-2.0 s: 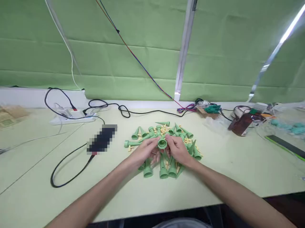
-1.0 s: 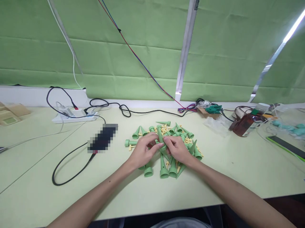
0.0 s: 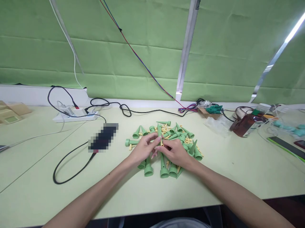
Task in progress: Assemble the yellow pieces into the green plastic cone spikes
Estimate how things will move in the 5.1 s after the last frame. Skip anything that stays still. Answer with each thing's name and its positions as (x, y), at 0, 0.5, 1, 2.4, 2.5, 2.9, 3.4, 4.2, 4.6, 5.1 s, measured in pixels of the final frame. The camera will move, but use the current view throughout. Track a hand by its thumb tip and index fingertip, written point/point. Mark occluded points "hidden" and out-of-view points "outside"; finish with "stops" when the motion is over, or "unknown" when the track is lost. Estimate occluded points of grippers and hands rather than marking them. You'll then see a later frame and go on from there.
green plastic cone spike: (159, 138) (159, 139) (159, 140) (159, 141) (159, 141) (155, 148) (155, 152) stops
small yellow valve piece: (162, 143) (161, 144) (161, 145) (160, 146) (161, 146) (160, 149) (159, 155) stops
left hand: (163, 138)/(162, 143) (164, 140)/(161, 145) (162, 137)/(161, 146) (164, 139)/(160, 147) (164, 140)/(159, 147) (159, 142)/(157, 136) (158, 147)/(159, 141) (158, 141)/(159, 142) stops
right hand: (157, 147)/(169, 153) (155, 149)/(165, 156) (155, 149)/(168, 154) (155, 150)/(168, 155) (155, 149)/(168, 154) (166, 134)/(169, 142) (166, 142)/(162, 143) (170, 140)/(167, 141) (171, 139)/(166, 139) (167, 140)/(168, 140)

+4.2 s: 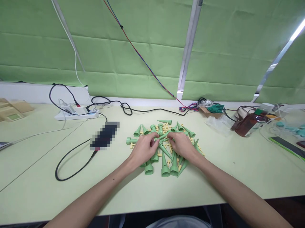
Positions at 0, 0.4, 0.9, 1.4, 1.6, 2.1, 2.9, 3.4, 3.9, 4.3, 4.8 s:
left hand: (159, 140)/(160, 140) (159, 140)/(160, 141) (159, 141)/(161, 142) (159, 141)/(161, 142) (159, 141)/(161, 143) (159, 141)/(160, 143) (159, 142)/(161, 144) (160, 142)/(161, 145) (160, 142)/(161, 145) (164, 146)/(163, 147) (164, 144)/(164, 146)
right hand: (171, 139)/(168, 140) (172, 137)/(167, 138) (168, 139)/(169, 139) (170, 143)/(169, 142) (172, 142)/(170, 143) (171, 143)/(172, 145) (172, 140)/(171, 143) (170, 146)/(170, 146) (172, 145)/(169, 147) (166, 137)/(163, 139) (165, 137)/(163, 139)

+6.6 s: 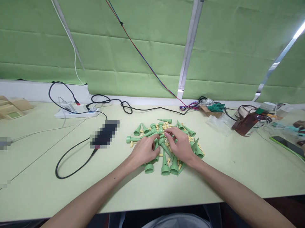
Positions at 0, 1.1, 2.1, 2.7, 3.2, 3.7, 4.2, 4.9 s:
green plastic cone spike: (155, 147) (148, 136) (155, 139) (156, 133) stops
small yellow valve piece: (164, 132) (165, 133) (161, 138) stops
left hand: (158, 147)/(160, 141) (154, 133)/(152, 126) (159, 131)/(157, 138) (162, 135)/(162, 138) (162, 133)/(159, 139) (161, 132)/(158, 138) (162, 132)/(158, 138) (164, 134)/(160, 140)
right hand: (167, 133)/(163, 134) (167, 134)/(165, 139) (165, 136)/(163, 140) (165, 135)/(163, 140) (164, 136)/(163, 139) (164, 137)/(160, 138) (163, 138)/(160, 138) (163, 136)/(165, 145)

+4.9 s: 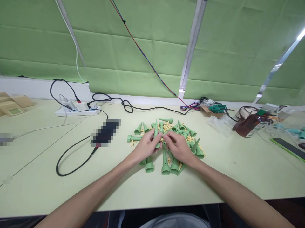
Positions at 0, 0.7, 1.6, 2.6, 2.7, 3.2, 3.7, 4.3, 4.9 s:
right hand: (164, 136)/(166, 144) (167, 133)/(167, 145) (163, 139)/(163, 143) (164, 137)/(163, 138) (163, 139)/(162, 138) (164, 137)/(165, 145) (164, 135)/(165, 147) (164, 138)/(164, 146) (163, 138)/(162, 142)

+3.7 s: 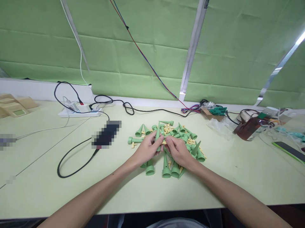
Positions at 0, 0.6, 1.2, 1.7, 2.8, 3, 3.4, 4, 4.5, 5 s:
left hand: (166, 136)/(164, 141) (166, 136)/(163, 141) (166, 135)/(162, 140) (166, 136)/(163, 141) (166, 137)/(163, 141) (166, 136)/(163, 141) (166, 139)/(164, 142) (166, 138)/(163, 144) (166, 140)/(160, 146) (167, 144)/(163, 147)
right hand: (166, 138)/(166, 149) (165, 140)/(165, 148) (164, 141)/(163, 144) (164, 141)/(165, 146) (164, 141)/(165, 148) (165, 141)/(166, 149) (165, 140)/(165, 151) (166, 138)/(165, 150) (166, 139)/(169, 151) (168, 136)/(172, 147)

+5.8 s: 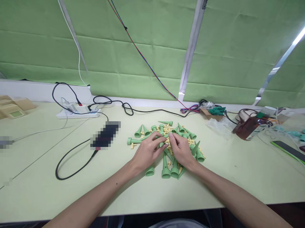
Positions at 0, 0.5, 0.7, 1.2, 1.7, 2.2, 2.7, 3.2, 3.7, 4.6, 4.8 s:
green plastic cone spike: (161, 143) (161, 144) (160, 145) (159, 148) (162, 144) (166, 137) (154, 116) (147, 124) stops
left hand: (166, 145)/(168, 142) (165, 145)/(163, 150) (164, 147)/(164, 149) (161, 149)/(163, 152) (165, 147)/(166, 140) (171, 159)/(165, 166) (171, 160)/(165, 167) (171, 159)/(165, 166) stops
right hand: (169, 135)/(175, 145) (165, 141)/(165, 141) (163, 145)/(162, 142) (162, 147)/(161, 146) (169, 140)/(168, 140) (171, 127)/(171, 131) (157, 106)/(156, 109) (149, 116)/(148, 120) (155, 119)/(155, 122) (166, 132)/(160, 133) (161, 134)/(158, 129)

